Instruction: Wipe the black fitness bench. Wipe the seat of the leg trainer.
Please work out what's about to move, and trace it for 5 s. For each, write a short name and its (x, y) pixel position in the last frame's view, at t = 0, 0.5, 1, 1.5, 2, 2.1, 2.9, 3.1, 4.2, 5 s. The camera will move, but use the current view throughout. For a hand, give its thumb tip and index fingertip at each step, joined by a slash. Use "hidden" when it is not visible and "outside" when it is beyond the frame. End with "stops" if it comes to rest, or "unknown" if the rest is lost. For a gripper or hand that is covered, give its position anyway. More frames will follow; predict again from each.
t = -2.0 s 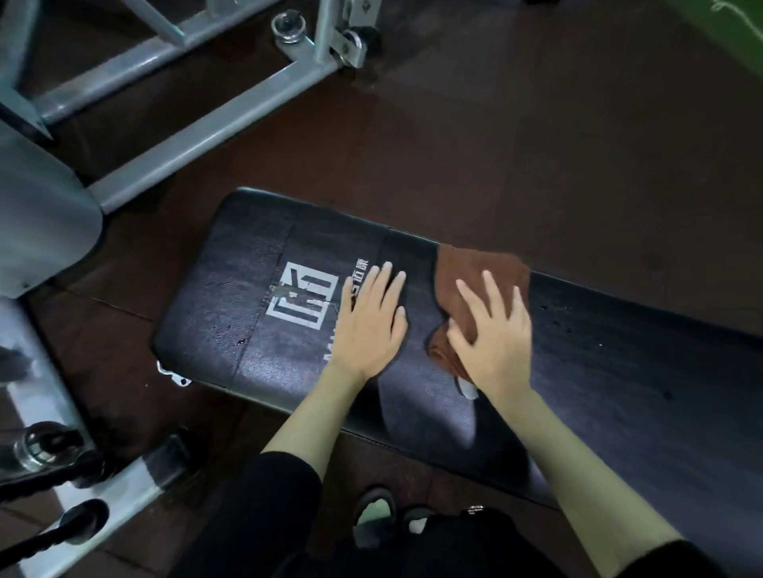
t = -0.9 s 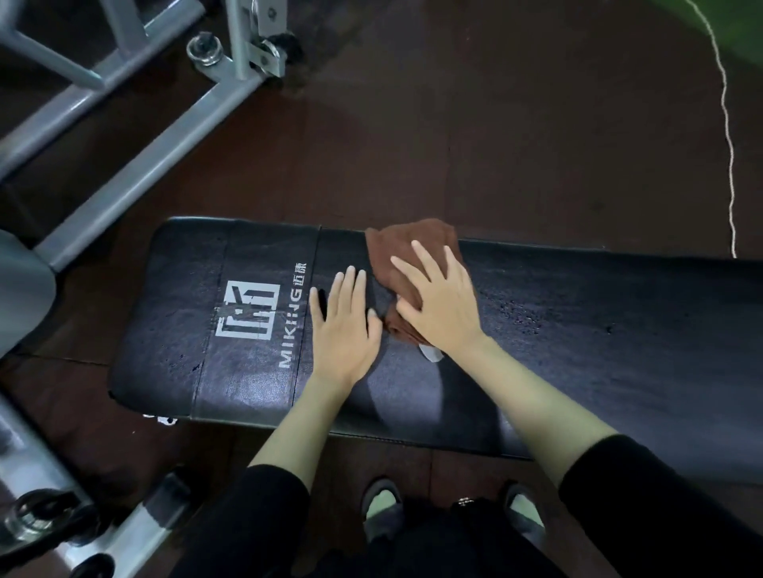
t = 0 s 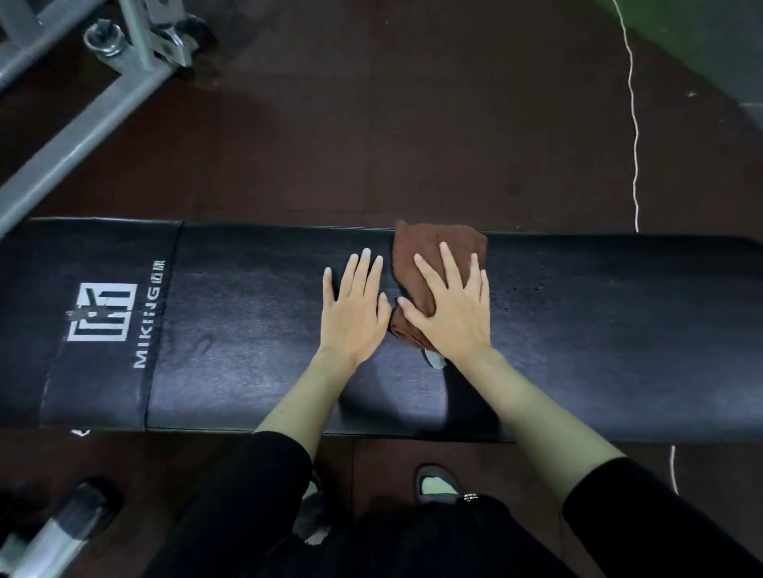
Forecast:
brown cleaning cloth: (436, 277) (544, 272) (568, 283) (618, 257) (660, 276) (697, 276) (620, 319) (603, 318) (452, 281) hidden
left hand: (380, 293)/(373, 259) (413, 297)/(403, 264) (498, 295)/(488, 264) (514, 281)/(499, 248) (527, 288)/(498, 248) (526, 288)/(499, 249) (528, 306)/(511, 272) (525, 305)/(509, 272) (331, 268)/(315, 247) unknown
right hand: (405, 298)/(422, 258) (508, 279)/(531, 251) (554, 304)/(551, 267) (583, 259)/(604, 236) (627, 286)/(642, 254) (659, 285)/(679, 257) (584, 327)/(607, 296) (572, 326)/(593, 290) (429, 259)/(414, 199) unknown

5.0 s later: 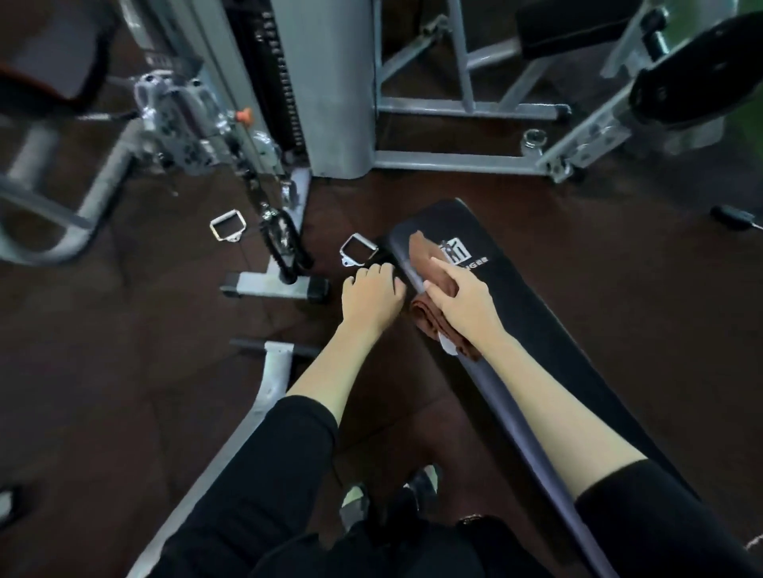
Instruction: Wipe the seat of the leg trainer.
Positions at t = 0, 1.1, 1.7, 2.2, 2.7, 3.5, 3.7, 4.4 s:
brown cleaning cloth: (438, 296) (194, 516) outside outside hidden hidden hidden hidden
left hand: (394, 277)/(387, 272) (119, 565)/(113, 556) outside unknown
right hand: (428, 284)/(432, 261) (159, 538)/(140, 498) outside unknown

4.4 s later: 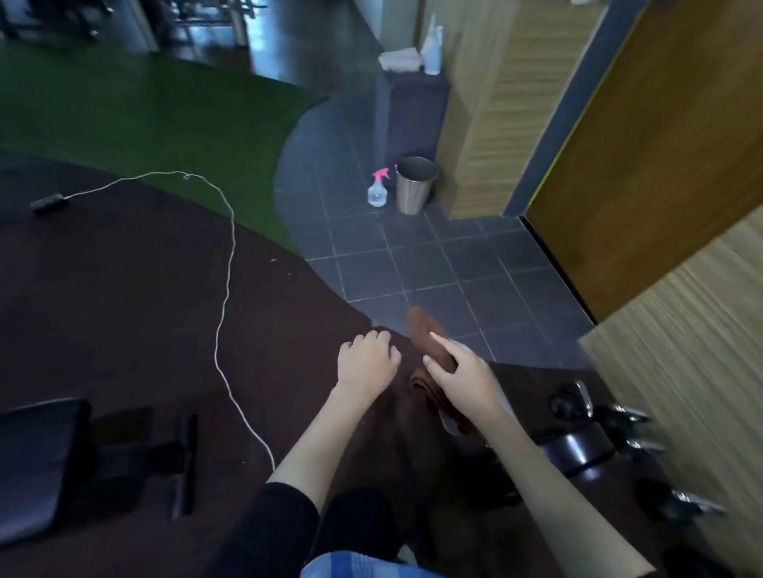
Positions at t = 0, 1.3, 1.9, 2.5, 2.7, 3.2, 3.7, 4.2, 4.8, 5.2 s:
brown cleaning cloth: (438, 369) (268, 107) (198, 56) (151, 21) (139, 10) outside outside outside outside outside
left hand: (390, 344)/(384, 339) (239, 109)/(236, 118) (173, 58)/(171, 66) (129, 23)/(126, 31) (118, 15)/(116, 23) (77, 2)/(76, 9) outside outside outside outside
right hand: (426, 358)/(430, 333) (259, 100)/(259, 93) (189, 50)/(188, 45) (143, 17)/(138, 13) (131, 6)/(125, 3) outside outside outside outside outside

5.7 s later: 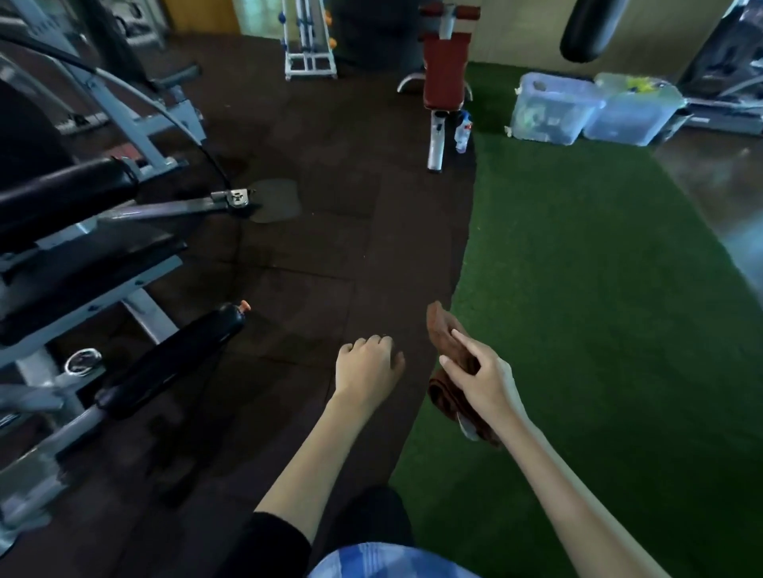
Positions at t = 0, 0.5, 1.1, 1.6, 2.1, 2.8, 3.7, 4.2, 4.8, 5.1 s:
brown cleaning cloth: (453, 369) (414, 221) (378, 139) (337, 97) (287, 73) (228, 62) (127, 82) (95, 107) (113, 201) (127, 222)
left hand: (399, 351)/(387, 351) (373, 218)/(364, 224) (347, 142)/(340, 150) (315, 108)/(307, 115) (267, 83)/(260, 92) (221, 79)/(216, 90) (136, 97)/(137, 108) (116, 120)/(119, 133) (137, 206)/(141, 217) (147, 227)/(143, 235)
right hand: (441, 358)/(452, 330) (407, 214)/(411, 196) (371, 133)/(369, 123) (330, 92)/(324, 85) (281, 69)/(273, 65) (226, 61)/(210, 59) (127, 81)/(106, 81) (96, 106)/(78, 109) (120, 201)/(102, 204) (134, 220)/(118, 225)

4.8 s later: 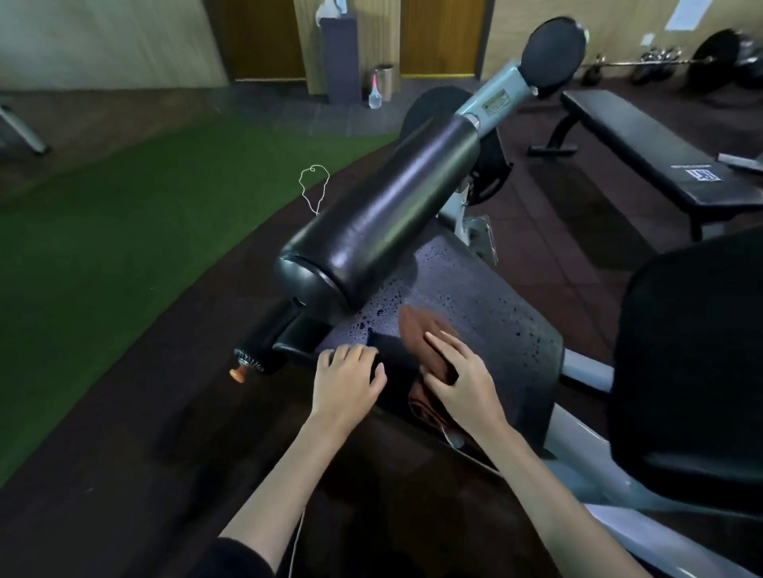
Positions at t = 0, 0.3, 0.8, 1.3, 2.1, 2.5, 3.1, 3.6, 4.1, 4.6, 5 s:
brown cleaning cloth: (430, 364) (396, 354) (385, 322) (358, 343) (377, 321) (386, 338) (426, 251) (420, 259) (418, 247) (485, 280) (527, 324)
left hand: (377, 367)/(370, 364) (358, 361)/(358, 346) (343, 355)/(345, 339) (334, 357)/(330, 338) (340, 359)/(336, 333) (348, 350)/(343, 332) (402, 302)/(384, 270) (413, 294)/(394, 266) (415, 292)/(397, 262) (448, 273)/(445, 247) (462, 290)/(462, 269)
right hand: (424, 375)/(426, 334) (391, 368)/(393, 333) (380, 327)/(369, 308) (352, 355)/(340, 330) (372, 329)/(361, 309) (379, 351)/(371, 322) (418, 256)/(416, 239) (413, 267)/(402, 253) (411, 253)/(404, 235) (476, 280)/(481, 266) (511, 317)/(529, 311)

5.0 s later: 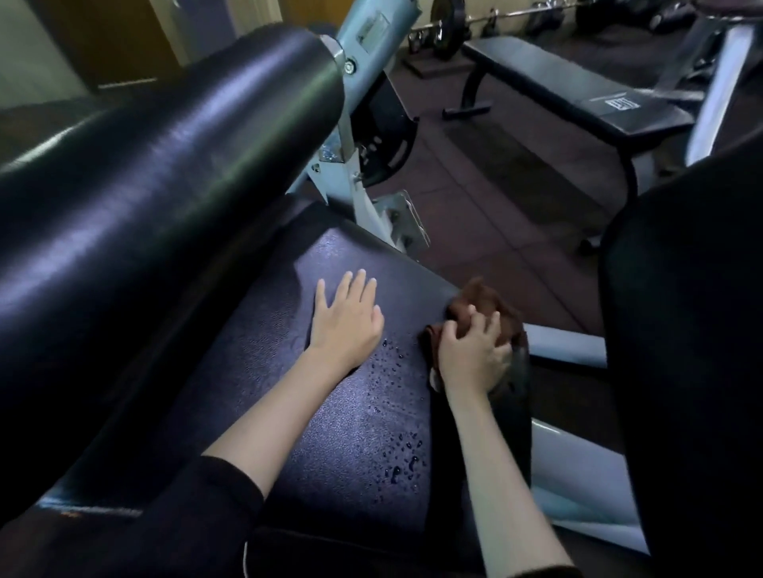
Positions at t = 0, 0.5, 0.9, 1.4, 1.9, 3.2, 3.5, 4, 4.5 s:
brown cleaning cloth: (475, 328) (514, 362) (450, 350) (432, 379) (451, 427) (486, 468) (491, 474) (476, 524) outside
left hand: (374, 304)/(370, 271) (366, 312)/(364, 286) (332, 342)/(328, 318) (332, 380)/(326, 347) (326, 394)/(324, 355) (389, 469)/(388, 424) (392, 469)/(389, 424) (394, 478)/(388, 433) (447, 575)/(428, 554)
right hand: (452, 323)/(474, 308) (496, 362)/(512, 339) (427, 349)/(448, 326) (414, 390)/(419, 354) (422, 425)/(445, 396) (473, 490)/(471, 439) (457, 484)/(476, 445) (452, 545)/(465, 486) outside

